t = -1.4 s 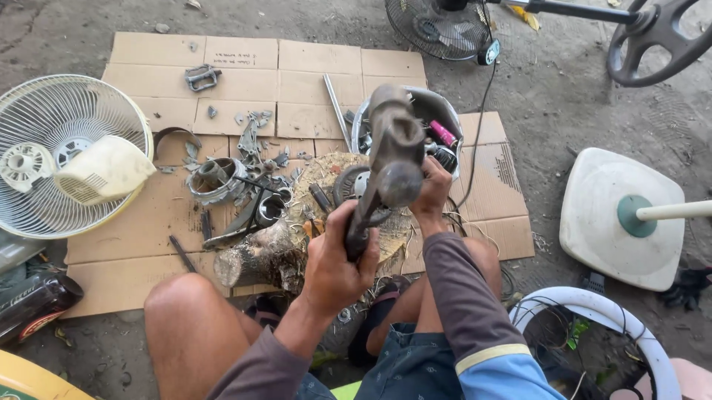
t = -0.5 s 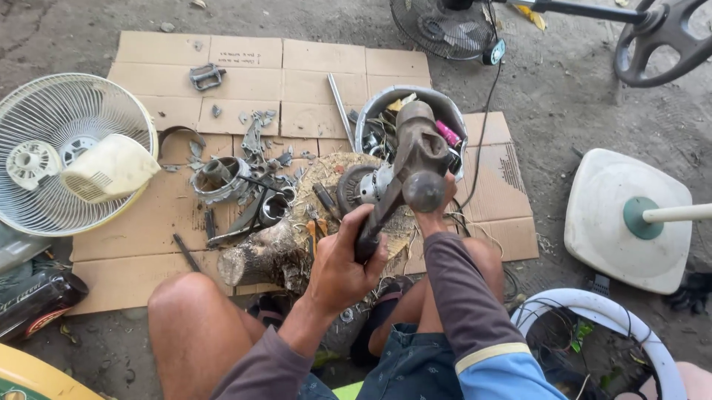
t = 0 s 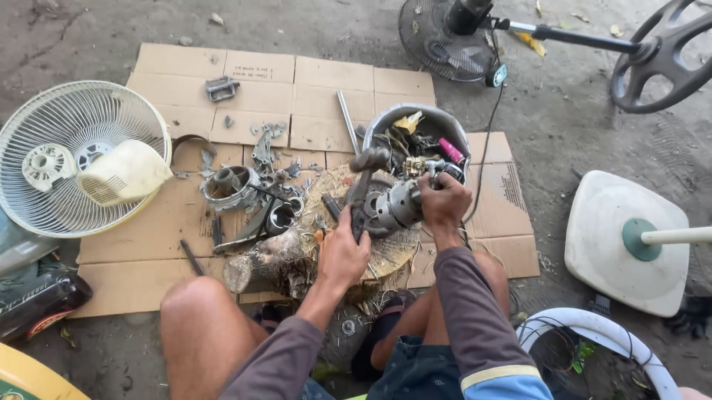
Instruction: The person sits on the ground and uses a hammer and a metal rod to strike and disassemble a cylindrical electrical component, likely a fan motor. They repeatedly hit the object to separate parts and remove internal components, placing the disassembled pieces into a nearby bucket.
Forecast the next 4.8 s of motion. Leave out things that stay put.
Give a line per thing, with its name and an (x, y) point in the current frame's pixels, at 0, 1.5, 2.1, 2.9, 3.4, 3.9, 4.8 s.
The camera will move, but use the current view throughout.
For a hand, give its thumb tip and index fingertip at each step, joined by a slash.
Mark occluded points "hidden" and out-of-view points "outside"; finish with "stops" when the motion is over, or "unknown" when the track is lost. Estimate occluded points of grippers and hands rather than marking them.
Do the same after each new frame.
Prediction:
ball-peen hammer with dark handle: (360, 197) (386, 266) stops
cylindrical silver fan motor: (404, 203) (400, 192) (402, 192) (378, 193) (377, 188) (373, 193) (408, 187)
left hand: (366, 232)/(356, 205) (402, 229)/(367, 183) (398, 225)/(369, 196) (341, 179)/(369, 204) (360, 197)/(347, 183) (350, 209)/(357, 208) (423, 237)/(374, 179)
right hand: (429, 174)/(433, 188) (419, 173)/(414, 162) (420, 174)/(424, 156) (401, 185)/(399, 159) (377, 172)/(405, 148) (377, 185)/(386, 161) (426, 171)/(416, 158)

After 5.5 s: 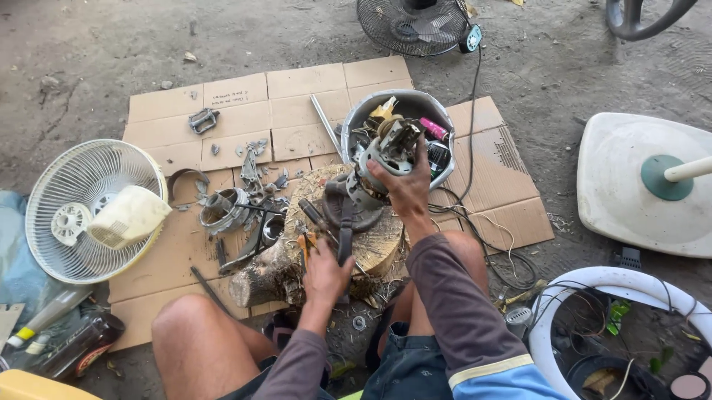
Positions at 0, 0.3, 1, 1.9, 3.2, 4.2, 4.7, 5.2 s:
ball-peen hammer with dark handle: (345, 231) (347, 232) (338, 233) (322, 222) (316, 227) stops
cylindrical silver fan motor: (382, 169) (375, 170) (384, 168) (386, 166) (382, 169) (381, 157) (372, 159) (365, 168)
dark T-shaped metal rod: (260, 209) (260, 209) (260, 209) (260, 209) (260, 209) (260, 209) (244, 221) (274, 172)
left hand: (354, 260)/(330, 242) (355, 270)/(341, 251) (352, 261)/(341, 254) (347, 250)/(326, 250) (358, 248)/(351, 223) (261, 249)/(256, 246) (252, 239)/(242, 234) (289, 211)/(296, 212)
right hand: (359, 162)/(408, 126) (351, 163)/(408, 126) (374, 152)/(423, 128) (376, 151)/(426, 129) (371, 155)/(420, 131) (377, 144)/(427, 120) (373, 160)/(400, 126) (351, 165)/(384, 135)

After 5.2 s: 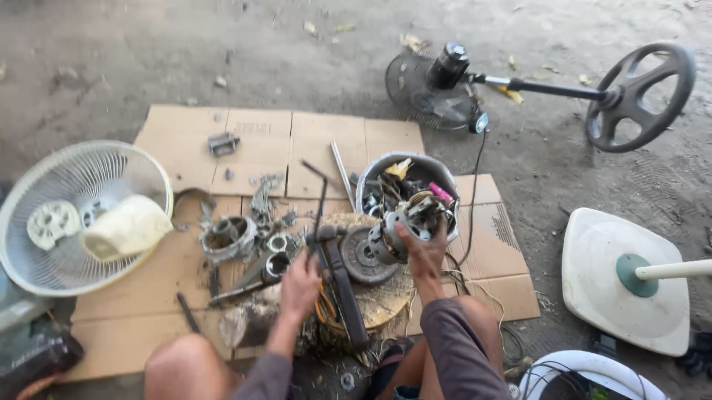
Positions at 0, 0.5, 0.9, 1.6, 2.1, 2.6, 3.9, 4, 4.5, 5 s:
cylindrical silver fan motor: (405, 230) (421, 231) (419, 233) (425, 236) (418, 239) (428, 223) (430, 229) (428, 224) (432, 233) (422, 229)
dark T-shaped metal rod: (318, 217) (398, 250) (390, 242) (422, 225) (395, 249) (342, 244) (373, 280) (363, 306) (392, 278) (414, 297)
left hand: (316, 255)/(320, 257) (370, 290)/(363, 269) (364, 282)/(356, 266) (383, 279)/(378, 250) (374, 287)/(366, 261) (343, 283)/(341, 282) (340, 317)/(346, 330) (336, 334)/(348, 335) (354, 312)/(353, 341) (370, 319)/(377, 327)
right hand: (395, 226)/(425, 203) (401, 233)/(435, 218) (406, 237)/(442, 216) (414, 236)/(448, 219) (403, 241)/(438, 222) (410, 226)/(456, 212) (427, 229)/(461, 214) (424, 229)/(456, 216) (434, 231)/(465, 217) (418, 230)/(455, 212)

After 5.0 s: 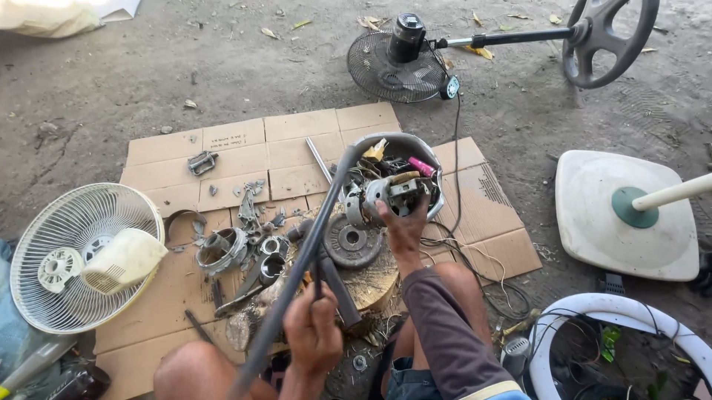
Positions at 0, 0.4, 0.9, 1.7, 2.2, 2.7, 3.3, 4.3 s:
cylindrical silver fan motor: (382, 200) (385, 201) (384, 199) (387, 194) (388, 201) (366, 230) (383, 221) (386, 232)
dark T-shaped metal rod: (315, 267) (294, 235) (332, 243) (319, 242) (324, 236) (301, 260) (342, 300) (328, 269)
left hand: (328, 296)/(340, 302) (310, 278)/(323, 279) (331, 285)/(341, 272) (325, 297)/(319, 269) (324, 285)/(339, 283) (307, 298)/(322, 298) (339, 312)/(346, 306) (324, 311)/(335, 311)
right hand: (376, 202)/(411, 176) (379, 202)/(407, 178) (377, 204)/(410, 176) (382, 205)/(416, 181) (388, 206)/(418, 179) (360, 219)/(392, 204) (400, 196)/(411, 196) (422, 206)/(415, 207)

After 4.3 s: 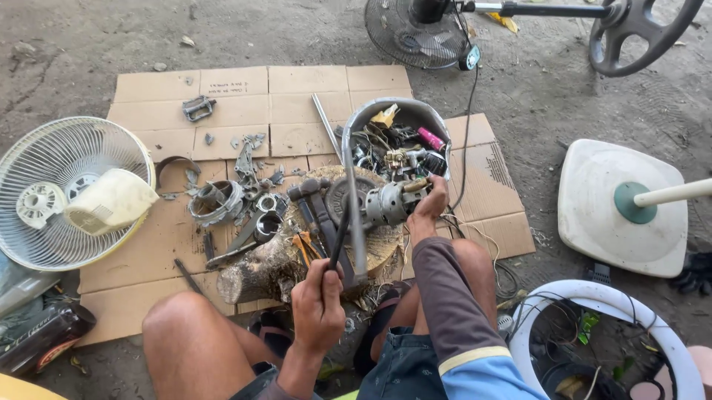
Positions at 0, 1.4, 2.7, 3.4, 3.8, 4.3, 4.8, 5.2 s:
cylindrical silver fan motor: (395, 202) (372, 200) (373, 212) (375, 201) (376, 197) (378, 199) (389, 202) (378, 198)
dark T-shaped metal rod: (342, 231) (342, 215) (322, 229) (336, 207) (343, 213) (343, 206) (355, 215) (359, 198)
left hand: (335, 272)/(345, 274) (335, 251)/(337, 234) (315, 265)/(313, 261) (328, 257)/(336, 253) (333, 255)/(340, 252) (335, 252)/(342, 244) (342, 256)/(344, 260) (346, 242)/(350, 243)
right hand: (434, 179)/(428, 180) (385, 177)/(389, 168) (387, 200)/(394, 213) (385, 182)/(385, 194) (382, 186)/(404, 189) (393, 184)/(396, 190) (415, 194)/(420, 202) (399, 187)/(400, 197)

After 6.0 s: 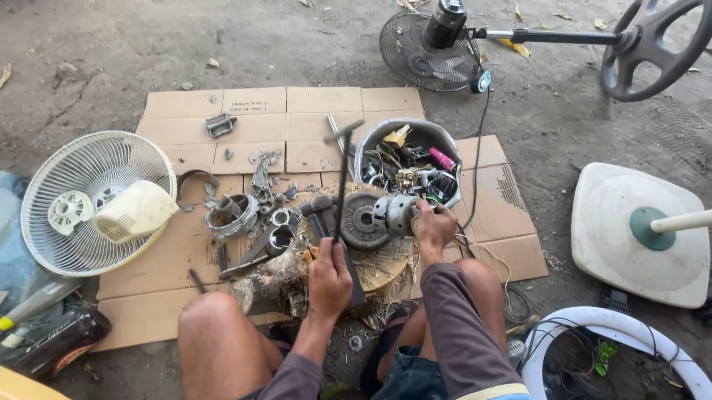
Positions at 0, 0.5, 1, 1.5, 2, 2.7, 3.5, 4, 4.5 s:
cylindrical silver fan motor: (400, 214) (396, 206) (374, 220) (367, 225) (386, 210) (391, 205) (370, 212) stops
dark T-shaped metal rod: (342, 194) (320, 204) (322, 192) (333, 184) (354, 210) (350, 216) (361, 221) (426, 252) (418, 236)
left hand: (340, 245)/(347, 251) (329, 249)/(334, 255) (370, 245)/(336, 234) (368, 245)/(341, 234) (344, 249)/(353, 248) (333, 262)/(337, 256) (344, 264)/(346, 260) (372, 276)/(372, 267) (364, 265)/(367, 259)
right hand: (418, 200)/(422, 206) (413, 194)/(416, 199) (393, 200)/(398, 205) (386, 207)/(394, 213) (398, 196)/(404, 209) (402, 217)/(408, 210) (374, 243)/(396, 198) (369, 235)/(392, 201) (369, 236)/(390, 197)

